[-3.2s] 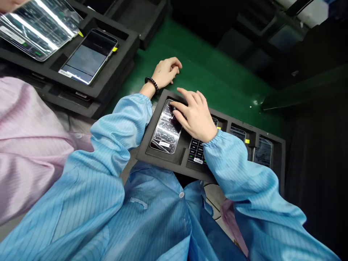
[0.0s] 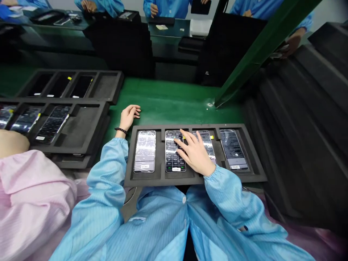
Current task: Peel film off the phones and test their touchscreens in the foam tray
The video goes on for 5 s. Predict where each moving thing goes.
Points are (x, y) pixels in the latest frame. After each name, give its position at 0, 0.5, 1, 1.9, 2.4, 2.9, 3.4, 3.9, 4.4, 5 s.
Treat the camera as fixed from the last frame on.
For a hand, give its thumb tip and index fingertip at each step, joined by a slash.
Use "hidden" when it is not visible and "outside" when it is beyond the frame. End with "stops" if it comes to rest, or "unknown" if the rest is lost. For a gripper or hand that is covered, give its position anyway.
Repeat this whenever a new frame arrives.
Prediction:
left hand: (137, 107)/(140, 109) (156, 137)/(152, 124) (155, 138)/(152, 126) (156, 142)/(154, 125) (155, 143)/(150, 123) (145, 157)/(146, 143) (149, 145)/(152, 136) (138, 153)/(142, 142) (136, 165)/(125, 155) (133, 166)/(125, 156)
right hand: (178, 149)/(175, 140) (190, 145)/(185, 141) (194, 147)/(183, 141) (193, 151)/(182, 146) (191, 149)/(183, 145) (184, 148)/(179, 143) (184, 143)/(180, 137) (189, 152)/(183, 146) (177, 177)/(171, 169) (176, 178)/(169, 164)

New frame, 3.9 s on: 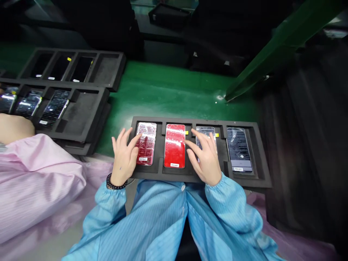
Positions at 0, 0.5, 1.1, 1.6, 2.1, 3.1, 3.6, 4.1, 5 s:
smartphone with lit screen: (175, 146) (175, 146) (175, 146) (175, 146) (175, 146) (175, 146) (177, 148) (178, 153) (182, 190)
clear protective film with yellow tab: (175, 146) (175, 146) (175, 146) (175, 146) (175, 146) (175, 146) (177, 148) (178, 153) (182, 190)
left hand: (136, 146)/(141, 134) (134, 157)/(125, 145) (131, 157)/(124, 146) (135, 158)/(125, 146) (136, 158)/(125, 146) (128, 154)/(128, 144) (171, 152)/(168, 137) (168, 144)/(169, 139) (172, 174)/(192, 182)
right hand: (190, 150)/(184, 142) (174, 173)/(169, 164) (174, 174)/(168, 159) (174, 173)/(168, 158) (174, 173)/(167, 157) (186, 129)/(185, 132) (185, 131)/(185, 134) (193, 136)/(191, 140) (202, 190)/(197, 188)

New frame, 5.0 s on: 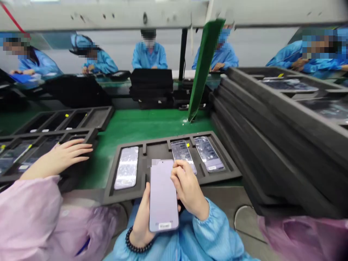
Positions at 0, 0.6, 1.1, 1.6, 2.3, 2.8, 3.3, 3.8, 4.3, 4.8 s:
smartphone with lit screen: (164, 196) (165, 216) (164, 213) (172, 206) (173, 211) (172, 210) (172, 211) (163, 203) (160, 201) (160, 205)
clear protective film with yellow tab: (164, 196) (166, 216) (161, 212) (157, 205) (142, 195) (148, 185) (153, 180) (138, 191) (127, 205) (123, 205)
left hand: (154, 183)/(172, 185) (143, 207)/(169, 203) (138, 204)/(166, 196) (161, 190)/(187, 206) (159, 192)/(191, 207) (157, 191)/(190, 202) (156, 191)/(188, 198) (150, 185)/(175, 188) (143, 186)/(174, 188) (143, 186)/(172, 189)
right hand: (174, 177)/(172, 180) (190, 255)/(182, 249) (178, 238)/(175, 236) (155, 173)/(159, 178) (166, 165)/(169, 175) (169, 162)/(165, 174) (168, 160)/(166, 170) (165, 212)/(156, 170) (164, 222)/(152, 171) (159, 201)/(151, 171)

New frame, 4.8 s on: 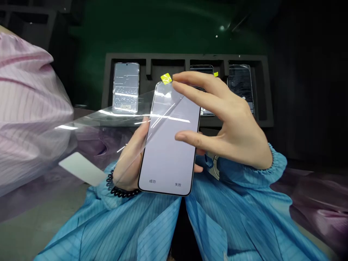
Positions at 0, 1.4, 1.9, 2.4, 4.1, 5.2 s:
smartphone with lit screen: (126, 88) (131, 86) (106, 81) (149, 111) (178, 143) (180, 136)
smartphone with lit screen: (170, 139) (171, 87) stops
clear protective film with yellow tab: (124, 130) (171, 87) stops
clear protective film with white label: (126, 88) (131, 87) (138, 98) (149, 114) (177, 147) (178, 137)
left hand: (147, 112)/(193, 124) (146, 88)/(137, 64) (104, 61)/(102, 68) (122, 68)/(175, 86) (147, 107)/(191, 121) (173, 106)/(186, 107)
right hand: (173, 136)/(163, 88) (251, 97)/(242, 89) (244, 96)/(235, 92) (215, 92)/(203, 94) (213, 166)/(208, 164) (181, 150)/(177, 130)

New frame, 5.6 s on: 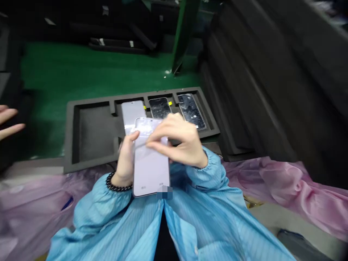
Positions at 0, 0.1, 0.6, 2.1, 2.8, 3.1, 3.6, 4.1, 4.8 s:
smartphone with lit screen: (151, 157) (153, 158) (152, 159) (99, 129) stops
clear protective film with white label: (152, 149) (151, 143) (149, 128) (99, 129) stops
left hand: (141, 132)/(157, 135) (142, 131)/(166, 141) (136, 131)/(167, 144) (84, 144)/(55, 135) (87, 144)/(58, 132) (88, 144)/(59, 131) (94, 145)/(62, 132) (95, 146)/(63, 132) (85, 143)/(62, 133)
right hand: (145, 146)/(148, 146) (148, 132)/(152, 136) (150, 121)/(155, 128) (139, 142)/(135, 140) (136, 147)/(128, 134) (136, 147)/(126, 132) (136, 148)/(127, 134) (137, 148)/(128, 133) (136, 147)/(128, 131)

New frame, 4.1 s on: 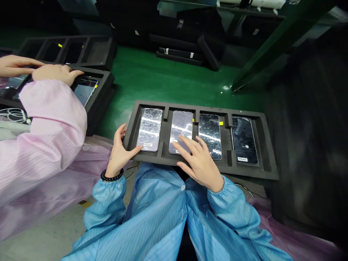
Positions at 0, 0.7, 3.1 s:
left hand: (143, 144)/(126, 124) (139, 140)/(125, 124) (150, 136)/(156, 128)
right hand: (177, 162)/(174, 144) (177, 161)/(175, 142) (196, 146)/(193, 134)

